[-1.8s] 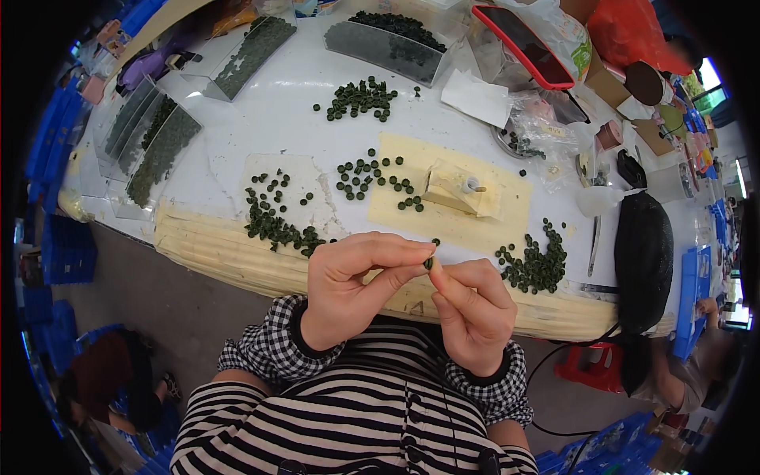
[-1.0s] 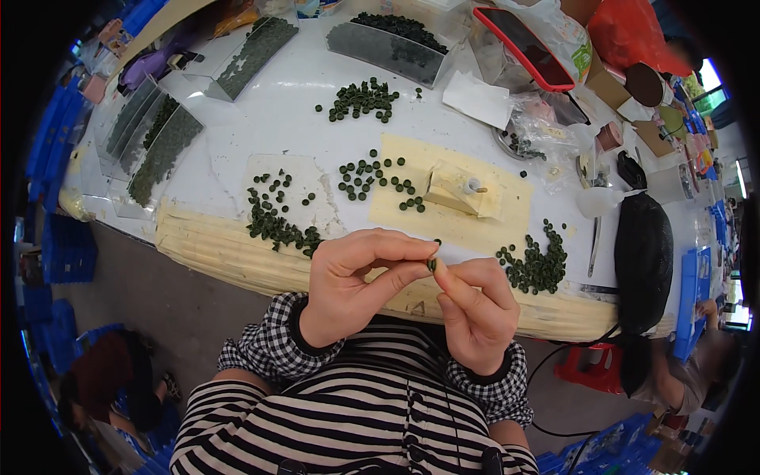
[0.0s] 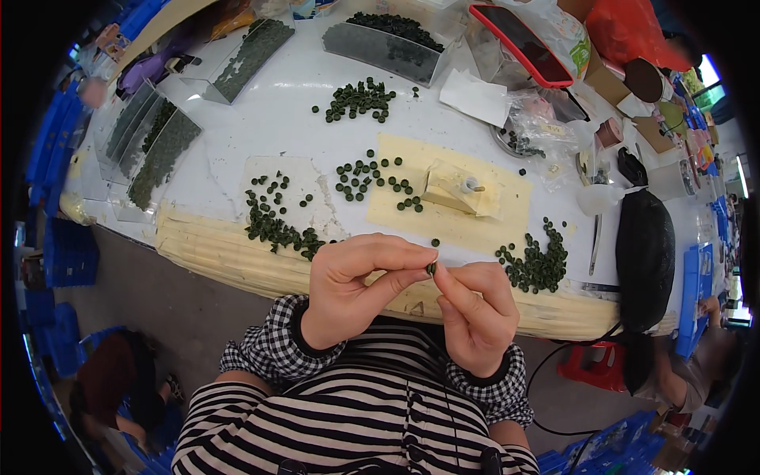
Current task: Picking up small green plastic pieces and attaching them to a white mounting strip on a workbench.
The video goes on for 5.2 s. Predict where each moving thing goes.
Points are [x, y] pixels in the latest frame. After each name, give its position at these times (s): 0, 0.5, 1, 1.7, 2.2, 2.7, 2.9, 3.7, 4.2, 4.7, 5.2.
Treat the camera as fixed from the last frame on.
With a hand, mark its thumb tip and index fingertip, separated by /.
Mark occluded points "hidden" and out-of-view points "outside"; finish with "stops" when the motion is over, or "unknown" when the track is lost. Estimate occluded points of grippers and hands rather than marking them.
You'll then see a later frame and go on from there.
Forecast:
left hand: [417, 274]/[431, 254] [416, 276]/[430, 256] [419, 278]/[430, 256] [418, 278]/[431, 258] [411, 274]/[429, 258] [418, 273]/[433, 255] [425, 277]/[437, 255] [426, 283]/[436, 260] [427, 285]/[431, 270] [422, 284]/[430, 272] [420, 275]/[437, 251]

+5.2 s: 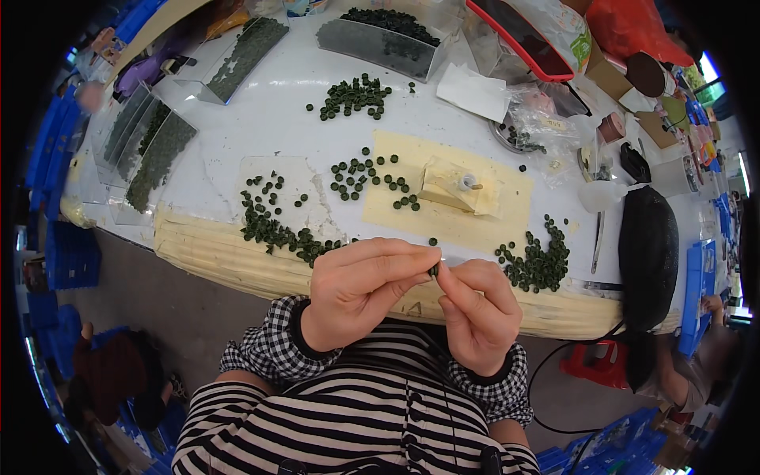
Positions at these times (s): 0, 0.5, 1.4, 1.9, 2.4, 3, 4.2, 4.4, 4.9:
small green plastic piece: [433, 271] [433, 271] [413, 224] stops
small green plastic piece: hidden hidden hidden [353, 264] [395, 264] [432, 261] [431, 267] [439, 273] [441, 274]
right hand: [433, 294]/[437, 266] [432, 296]/[438, 266] [487, 274]/[493, 266] [484, 272]/[493, 268] [475, 273]/[482, 261] [451, 279]/[455, 250] [449, 284]/[455, 266] stops

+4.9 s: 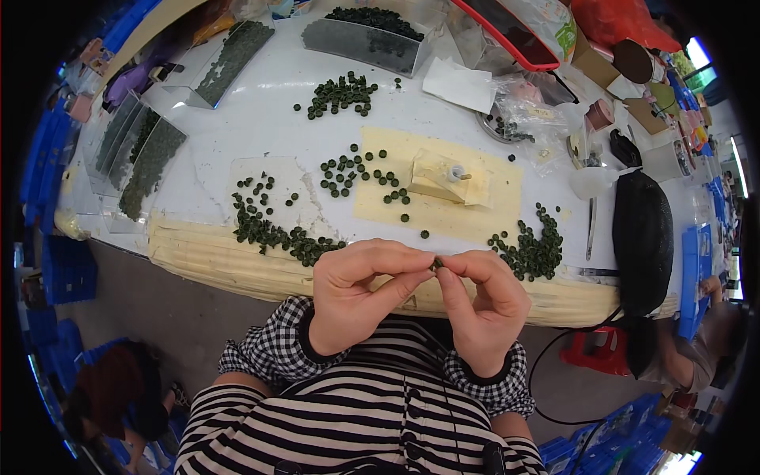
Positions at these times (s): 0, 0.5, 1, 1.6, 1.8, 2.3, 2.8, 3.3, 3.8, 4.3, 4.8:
small green plastic cap: [438, 262] [439, 263] [429, 259] [430, 259] [430, 260] [431, 265] [431, 269] stops
right hand: [440, 273]/[445, 260] [443, 271]/[447, 260] [437, 277]/[438, 260] [433, 285]/[435, 259] [434, 287]/[434, 260] [433, 284]/[434, 260] [426, 292]/[428, 267] stops

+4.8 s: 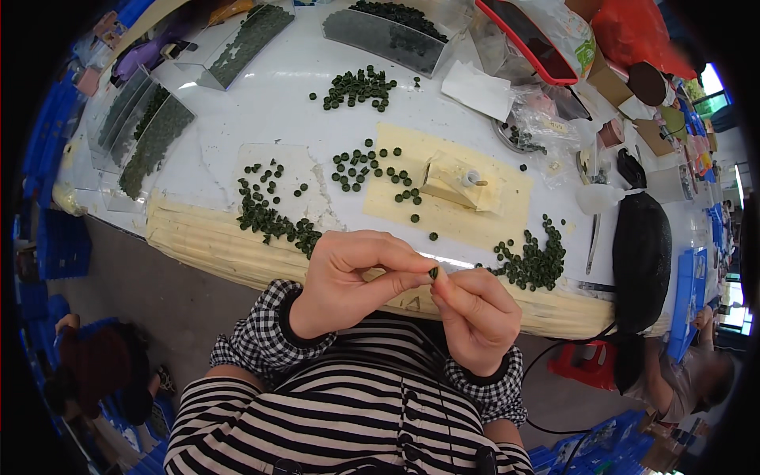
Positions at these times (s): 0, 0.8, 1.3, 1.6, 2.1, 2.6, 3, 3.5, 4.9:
small green plastic piece: [433, 273] [433, 271] [433, 271] [434, 271] [423, 244] [423, 247] [425, 249] [424, 256] [424, 259]
small green plastic cap: [435, 273] [435, 271] [434, 271] [435, 271] [423, 244] [423, 247] [425, 249] [424, 256] [425, 259]
glue applicator needle: [482, 183] [482, 183] [482, 183] [482, 183] [485, 183] [481, 249] [467, 248] [511, 194] [482, 183]
left hand: [418, 279]/[429, 266] [415, 277]/[431, 259] [416, 278]/[430, 261] [416, 277]/[431, 259] [401, 244]/[427, 233] [402, 249]/[425, 234] [402, 250]/[426, 240] [408, 262]/[423, 244] [405, 262]/[420, 249]
right hand: [435, 293]/[434, 272] [431, 291]/[436, 268] [430, 292]/[437, 268] [433, 291]/[438, 268] [489, 190]/[496, 175] [487, 244]/[493, 235] [476, 243]/[483, 236] [518, 198]/[527, 197] [431, 288]/[431, 256]

